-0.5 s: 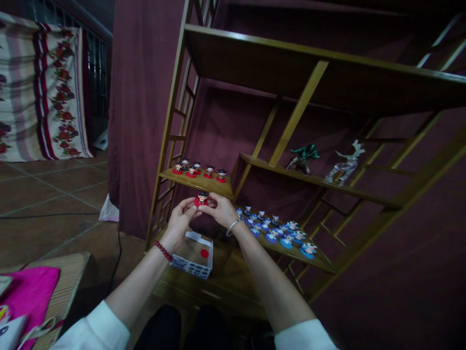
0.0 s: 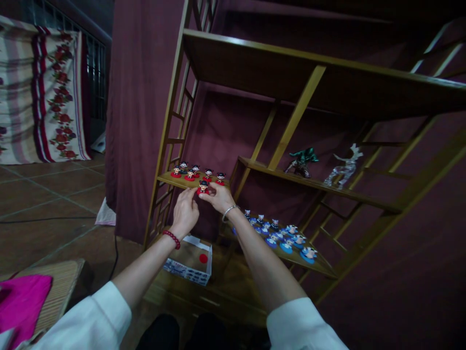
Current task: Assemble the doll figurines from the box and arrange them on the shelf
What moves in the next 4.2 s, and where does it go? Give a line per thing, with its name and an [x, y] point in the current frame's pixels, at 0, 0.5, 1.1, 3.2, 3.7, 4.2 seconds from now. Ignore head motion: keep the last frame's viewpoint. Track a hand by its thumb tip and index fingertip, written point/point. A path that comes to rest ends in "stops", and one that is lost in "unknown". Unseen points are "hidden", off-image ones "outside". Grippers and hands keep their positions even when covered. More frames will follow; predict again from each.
left hand: [194, 203]/[200, 188] [197, 200]/[203, 186] [201, 196]/[204, 187] [207, 194]/[205, 188] stops
right hand: [199, 196]/[203, 191] [200, 190]/[205, 188] [202, 186]/[206, 185] [203, 183]/[205, 183] stops

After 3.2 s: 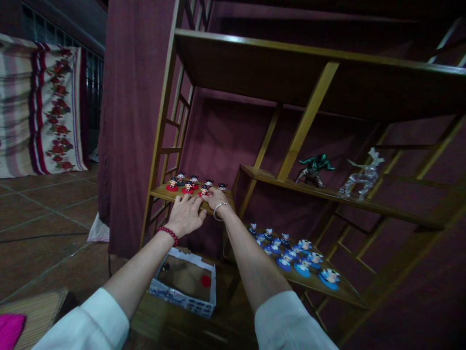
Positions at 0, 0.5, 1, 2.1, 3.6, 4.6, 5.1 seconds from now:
left hand: [206, 210]/[204, 203] [206, 210]/[204, 202] [206, 211]/[204, 204] [204, 211]/[203, 204] [194, 251]/[197, 229] [172, 326]/[183, 293] [170, 329]/[184, 291]
right hand: [202, 196]/[204, 196] [202, 196]/[205, 196] [202, 196]/[205, 193] [203, 197]/[205, 193] [197, 242]/[194, 229] [194, 311]/[192, 303] [195, 305]/[193, 302]

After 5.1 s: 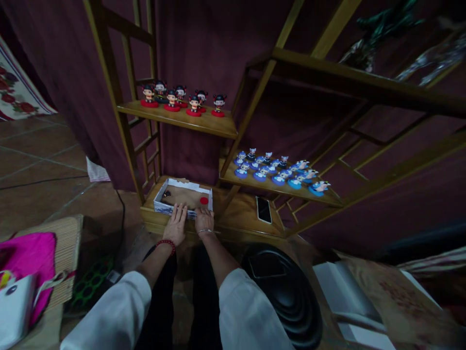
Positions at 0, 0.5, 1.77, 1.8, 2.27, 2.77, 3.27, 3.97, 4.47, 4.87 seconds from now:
left hand: [179, 230]/[187, 207] [183, 220]/[189, 208] [180, 218]/[187, 213] [180, 218]/[187, 213] [183, 215]/[189, 211] [180, 204]/[182, 203] [175, 204]/[174, 205] stops

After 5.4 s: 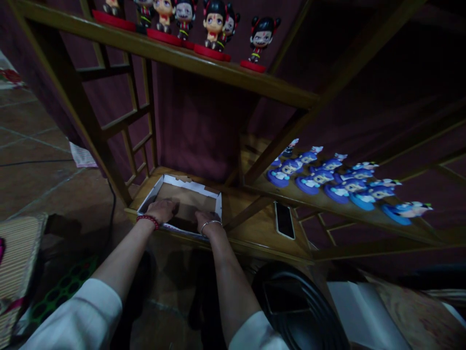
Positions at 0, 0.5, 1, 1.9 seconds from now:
small black-haired doll body: hidden hidden [170, 212] [156, 341]
left hand: [171, 214]/[174, 213] [171, 218]/[174, 217] [175, 213]/[178, 210] [170, 269]/[177, 248]
right hand: [201, 227]/[195, 222] [198, 229]/[195, 221] [195, 226]/[195, 218] [172, 270]/[173, 252]

